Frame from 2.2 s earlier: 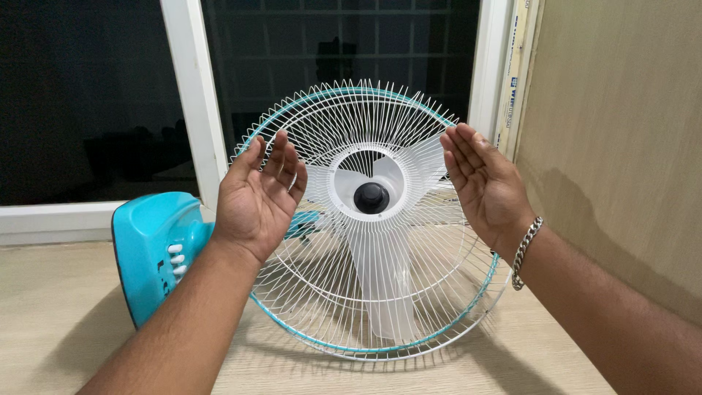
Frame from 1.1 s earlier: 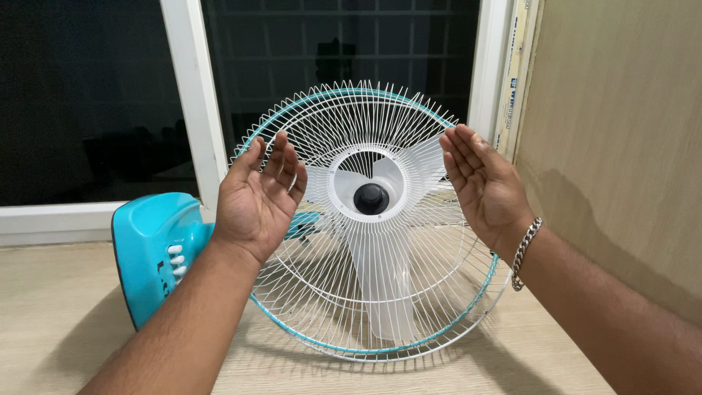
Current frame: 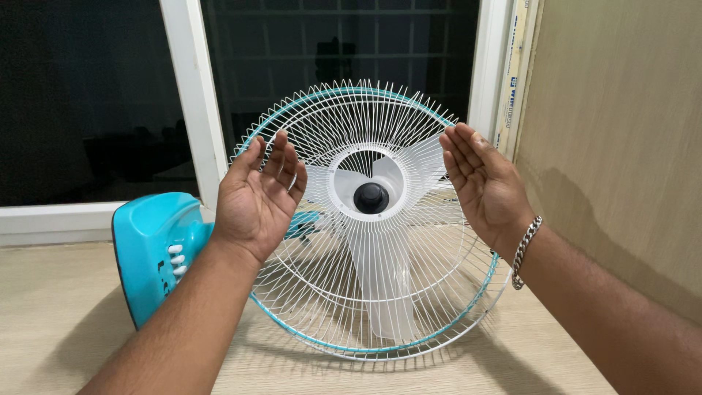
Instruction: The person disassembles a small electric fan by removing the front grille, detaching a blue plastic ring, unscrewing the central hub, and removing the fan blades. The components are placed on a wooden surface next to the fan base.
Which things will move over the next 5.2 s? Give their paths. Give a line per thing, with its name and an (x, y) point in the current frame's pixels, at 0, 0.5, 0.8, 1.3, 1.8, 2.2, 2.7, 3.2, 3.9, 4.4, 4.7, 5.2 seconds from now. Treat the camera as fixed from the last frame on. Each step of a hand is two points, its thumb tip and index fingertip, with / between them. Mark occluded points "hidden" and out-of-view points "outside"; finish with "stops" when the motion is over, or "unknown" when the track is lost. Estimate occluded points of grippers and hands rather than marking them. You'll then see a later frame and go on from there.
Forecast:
white front grille with blue ring: (370, 189) (370, 189) (370, 189) (369, 183) (366, 188) (369, 190) (369, 197) (370, 220) (392, 217) (379, 197) (384, 197) (397, 177)
green screwdriver: hidden hidden hidden hidden (580, 300) (615, 315) (542, 212) (536, 190) (582, 184) (550, 145) (552, 138) (584, 178)
left hand: (256, 139)/(263, 141) (254, 158)/(232, 149) (242, 184)/(219, 180) (251, 199)/(242, 207) (246, 201)/(240, 207) (241, 192)/(218, 197) (250, 178)/(231, 176) (251, 188)/(232, 183) (266, 182)/(258, 181) (247, 159)/(253, 176) (247, 151)/(243, 189) (220, 116)/(214, 151)
right hand: (480, 134)/(456, 128) (500, 119)/(489, 121) (494, 165)/(495, 167) (527, 188)/(510, 201) (579, 314)/(592, 312) (588, 306)/(597, 311) (543, 190)/(530, 203) (524, 191)/(512, 203) (554, 177)/(540, 187) (555, 137)/(539, 127) (536, 133)/(546, 130) (606, 144)/(583, 165)

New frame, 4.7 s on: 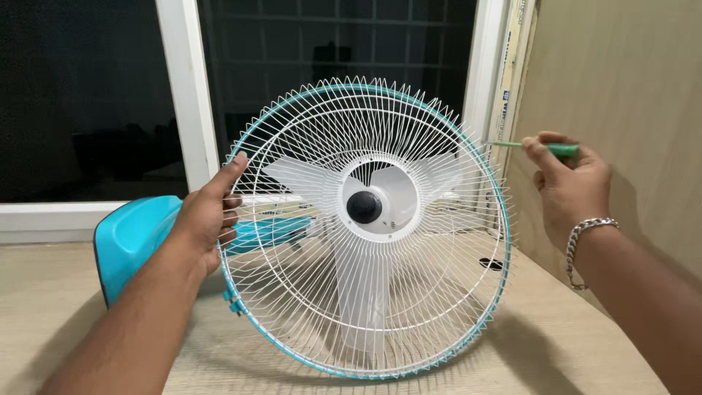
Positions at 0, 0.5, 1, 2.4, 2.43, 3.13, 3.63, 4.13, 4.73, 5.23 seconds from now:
table fan body with blue base and white blades: (326, 230) (338, 228) (342, 227) (337, 235) (335, 236) (267, 247) (161, 264) stops
white front grille with blue ring: (377, 204) (389, 186) (339, 42) (429, 155) (429, 154) (437, 190) (412, 269) (415, 300) (435, 261) (417, 217)
green screwdriver: (543, 148) (574, 188) (536, 181) (586, 224) (586, 224) (597, 248) (570, 293) (570, 295) (587, 250) (519, 273)
left hand: (241, 157)/(236, 194) (214, 121)/(208, 156) (69, 21)/(97, 72) (251, 238)/(231, 209) (247, 238)/(232, 211) unknown
right hand: (527, 143)/(538, 141) (596, 155)/(573, 175) (550, 127)/(532, 171) (603, 200)/(568, 178) (604, 201)/(569, 178) (618, 226)/(593, 221) (578, 268)/(567, 264) (562, 272)/(525, 283) (606, 209)/(546, 225) (531, 254)/(519, 269)

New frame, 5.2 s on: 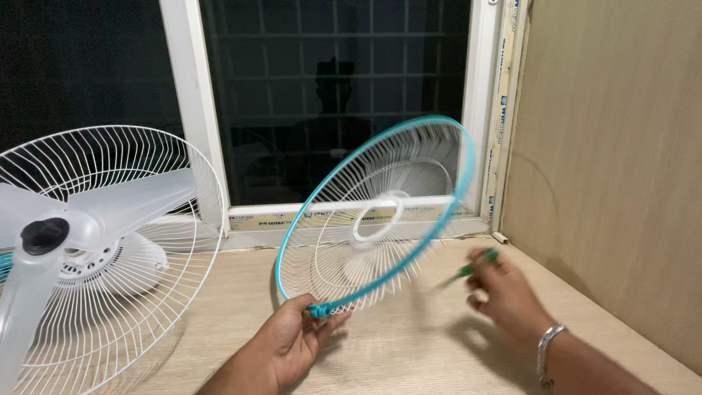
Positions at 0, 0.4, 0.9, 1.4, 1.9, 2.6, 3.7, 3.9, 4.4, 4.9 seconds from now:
white front grille with blue ring: (377, 218) (332, 172) (315, 175) (313, 175) (306, 174) (304, 174) (316, 172) (317, 173) (327, 174) (314, 173)
green screwdriver: (468, 269) (391, 292) (376, 300) (376, 300) (373, 296) (372, 291) (367, 284) (365, 282) (360, 282) (342, 283)
left hand: (316, 300)/(334, 309) (323, 294)/(338, 291) (326, 291)/(340, 290) (327, 290)/(340, 291) (329, 289)/(343, 290) (332, 287)/(347, 288) (335, 286)/(344, 291) (333, 288)/(346, 292) (332, 290)/(346, 293) (320, 289)/(335, 293)
right hand: (478, 249)/(470, 264) (390, 299)/(385, 289) (375, 307)/(372, 296) (370, 304)/(373, 298) (365, 304)/(368, 295) (358, 297)/(365, 287) (357, 295)/(366, 281) (363, 297)/(362, 275) (360, 291)/(354, 268) (354, 292)/(338, 264)

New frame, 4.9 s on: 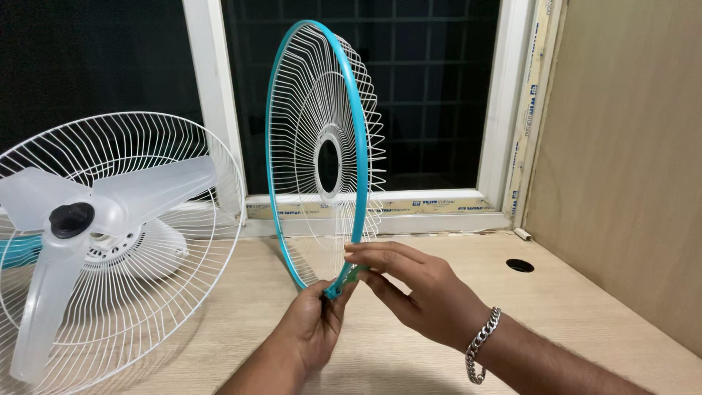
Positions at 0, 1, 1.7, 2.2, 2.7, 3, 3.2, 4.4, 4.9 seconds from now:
white front grille with blue ring: (327, 163) (339, 164) (313, 155) (335, 161) (341, 158) (345, 158) (346, 158) (343, 160) (350, 159)
green screwdriver: (354, 274) (368, 268) (359, 280) (366, 278) (367, 276) (370, 273) (369, 275) stops
right hand: (366, 284)/(350, 255) (363, 282)/(359, 248) (365, 292)/(356, 267) (365, 287)/(364, 261) (373, 284)/(366, 257) (374, 283)/(368, 256) (375, 279)/(370, 253) (371, 281)/(366, 258) (372, 278)/(364, 257)

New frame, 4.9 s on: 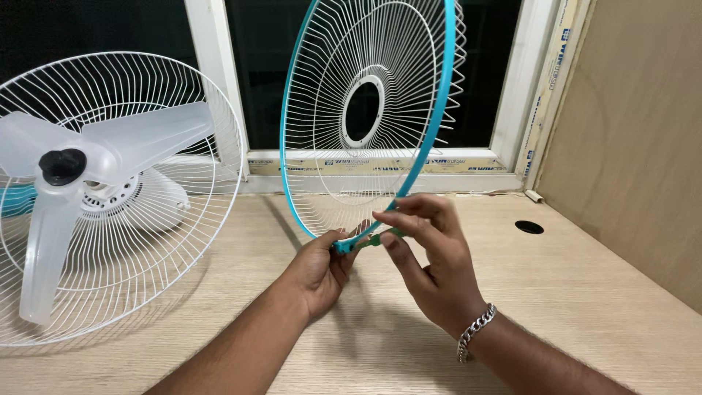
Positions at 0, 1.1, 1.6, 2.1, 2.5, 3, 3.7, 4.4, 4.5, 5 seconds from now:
white front grille with blue ring: (363, 111) (352, 120) (347, 117) (340, 115) (346, 118) (350, 117) (360, 116) (345, 115) (348, 115) (361, 115)
green screwdriver: (380, 238) (383, 212) (386, 219) (388, 215) (383, 216) (382, 212) (386, 217) stops
right hand: (387, 239)/(379, 216) (370, 219)/(370, 185) (384, 219)/(383, 195) (398, 216)/(395, 182) (386, 222)/(383, 184) (388, 219)/(387, 175) (380, 226)/(374, 189) (383, 228)/(380, 187) (380, 229)/(379, 191) (380, 229)/(379, 193)

